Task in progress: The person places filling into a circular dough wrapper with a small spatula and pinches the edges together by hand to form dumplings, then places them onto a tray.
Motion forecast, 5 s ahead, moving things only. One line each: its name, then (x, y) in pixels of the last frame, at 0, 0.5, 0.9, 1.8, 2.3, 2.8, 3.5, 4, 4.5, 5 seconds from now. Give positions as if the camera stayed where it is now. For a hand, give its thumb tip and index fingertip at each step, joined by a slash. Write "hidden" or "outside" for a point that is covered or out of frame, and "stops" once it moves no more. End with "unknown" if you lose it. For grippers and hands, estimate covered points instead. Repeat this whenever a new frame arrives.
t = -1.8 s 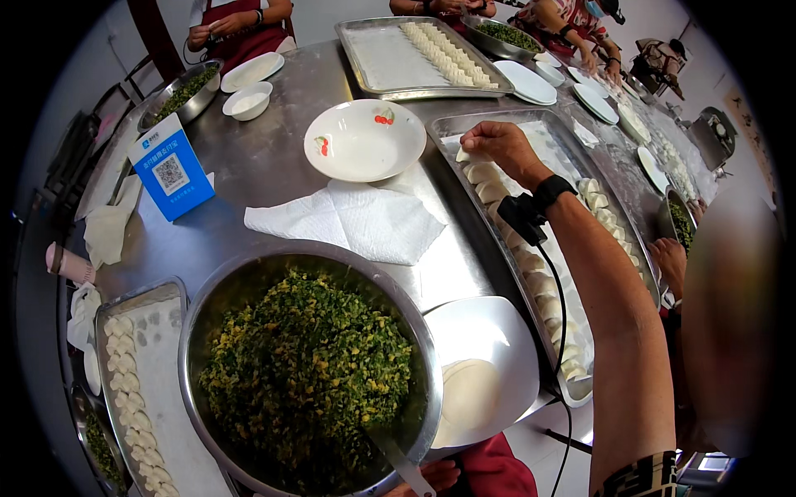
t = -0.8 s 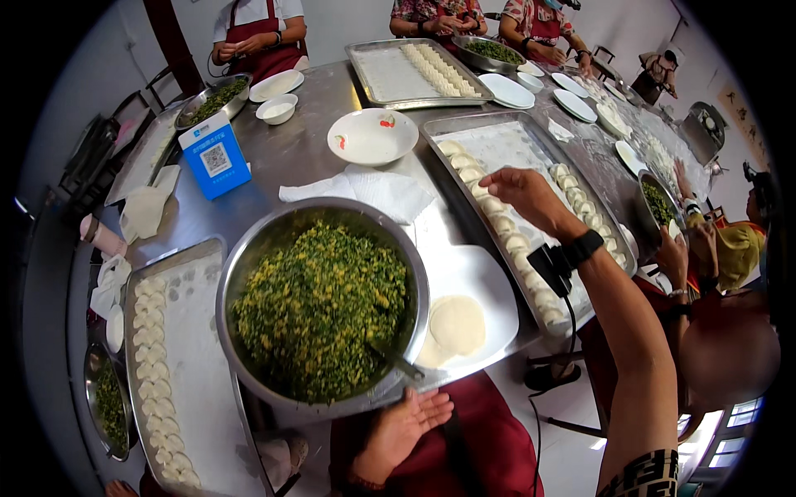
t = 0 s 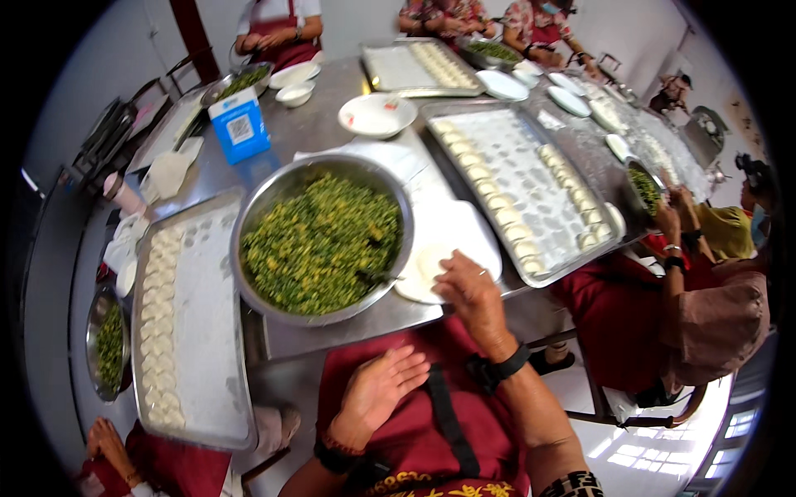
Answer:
round dough wrapper folded into a dumpling: (437, 262) (451, 265) (397, 342) (331, 369) (319, 367) (308, 358) (303, 355) (298, 349) (309, 321) (305, 337)
small metal spatula: (381, 276) (381, 276) (381, 276) (367, 278) (379, 267) (383, 267) (370, 284) (375, 272) (355, 298) (332, 354)
left hand: (388, 351)/(410, 349) (388, 348)/(410, 346) (386, 348)/(409, 325) (308, 355)/(340, 345) (294, 353)/(329, 342) (278, 343)/(320, 330) (272, 340)/(313, 328) (266, 333)/(308, 319) (269, 301)/(314, 283) (262, 318)/(313, 300)
right hand: (440, 289)/(444, 281) (467, 257)/(460, 257) (434, 315)/(421, 318) (382, 285)/(383, 270) (399, 249)/(398, 254) (424, 239)/(407, 249) (405, 251)/(392, 266) (416, 244)/(399, 254) (413, 299)/(401, 290) (389, 406)/(388, 373)

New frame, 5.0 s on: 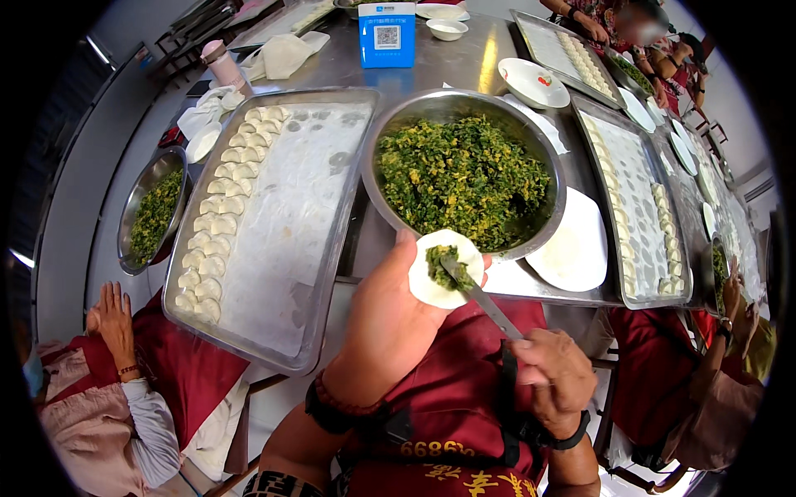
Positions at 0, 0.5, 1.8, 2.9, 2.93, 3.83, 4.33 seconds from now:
round dough wrapper folded into a dumpling: (445, 268) (419, 287) (426, 278) (479, 320) (482, 321) (499, 341) (504, 336)
small metal spatula: (483, 298) (496, 236) (450, 310) (532, 244) stops
left hand: (399, 230)/(460, 233) (376, 258)/(430, 259) (387, 245)/(436, 246) (446, 281)/(493, 287) (448, 282)/(495, 288) (520, 349)/(525, 324) (500, 344)/(511, 314)
right hand: (511, 371)/(524, 337) (553, 252)/(536, 241) (474, 370)/(479, 345) (502, 346)/(510, 325) (499, 351)/(507, 330) (518, 338)/(524, 323) (528, 339)/(517, 314)

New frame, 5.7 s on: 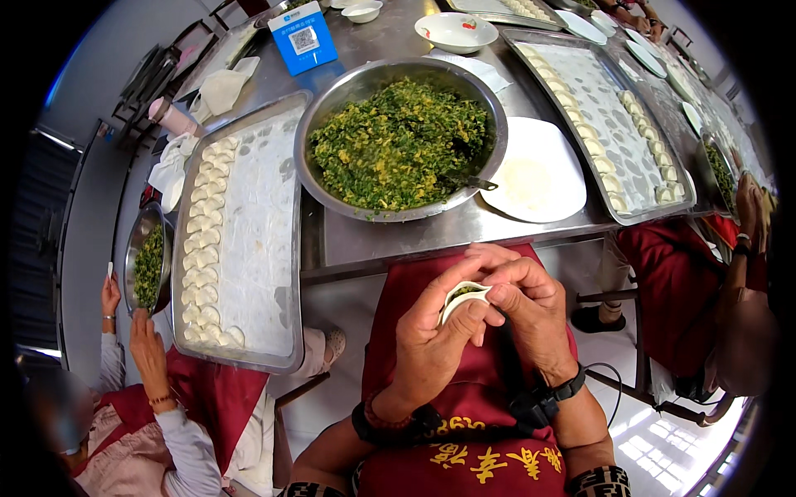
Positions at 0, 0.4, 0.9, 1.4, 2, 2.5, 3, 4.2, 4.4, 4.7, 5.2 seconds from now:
round dough wrapper folded into a dumpling: (465, 299) (480, 300) (476, 312) (464, 315) (459, 309) (458, 316) (466, 312) (476, 307) stops
left hand: (481, 305)/(477, 260) (481, 308)/(489, 266) (457, 294)/(485, 270) (428, 277)/(488, 287) (417, 268)/(487, 281) (424, 271)/(490, 292) (426, 270)/(487, 284) (441, 281)/(479, 282) (444, 281)/(480, 282) (460, 295)/(487, 291) (433, 275)/(489, 290)
right hand: (492, 291)/(489, 273) (490, 300)/(489, 289) (490, 304)/(488, 292) (475, 318)/(473, 296) (472, 313)/(475, 300) (466, 321)/(462, 298) (473, 314)/(474, 299) (471, 306)/(471, 290) (470, 310)/(471, 298) (470, 313)/(471, 290) (474, 313)/(465, 297)

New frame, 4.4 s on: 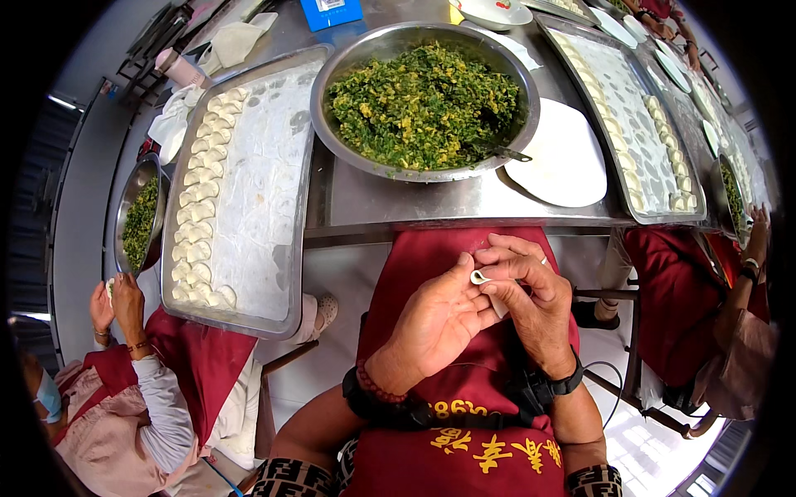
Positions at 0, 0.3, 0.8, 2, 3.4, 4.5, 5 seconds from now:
left hand: (461, 253)/(497, 258) (478, 269)/(504, 268) (449, 245)/(505, 268) (434, 243)/(499, 253) (461, 259)/(494, 251) (462, 258)/(503, 248) (445, 249)/(487, 232)
right hand: (485, 286)/(488, 274) (485, 289)/(490, 265) (488, 290)/(481, 272) (489, 287)/(483, 273) (491, 294)/(486, 257) (491, 293)/(492, 280) (507, 278)/(516, 266)

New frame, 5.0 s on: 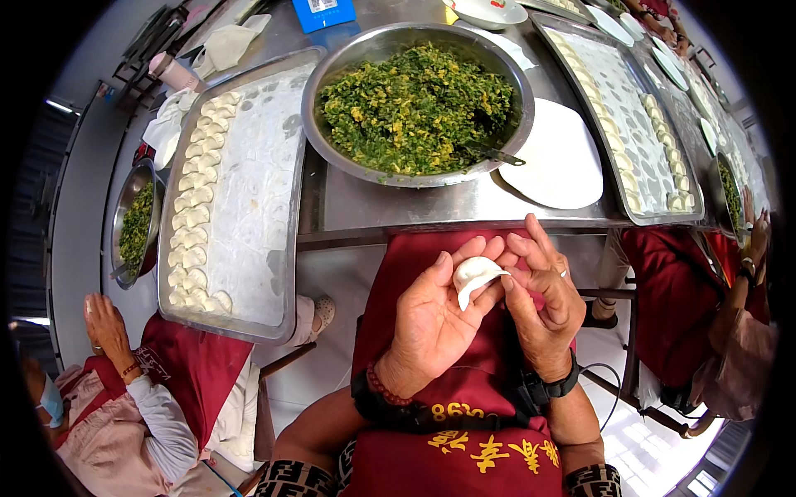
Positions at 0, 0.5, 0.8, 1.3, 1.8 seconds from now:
round dough wrapper folded into a dumpling: (476, 277) (481, 280) (486, 280) (495, 280) (618, 181)
left hand: (437, 254)/(480, 236) (441, 241)/(499, 259) (447, 239)/(507, 262) (457, 224)/(508, 251) (490, 202)/(505, 210)
right hand: (500, 282)/(509, 270) (476, 317)/(471, 291) (480, 313)/(473, 296) (514, 281)/(506, 275) (627, 177)/(620, 170)

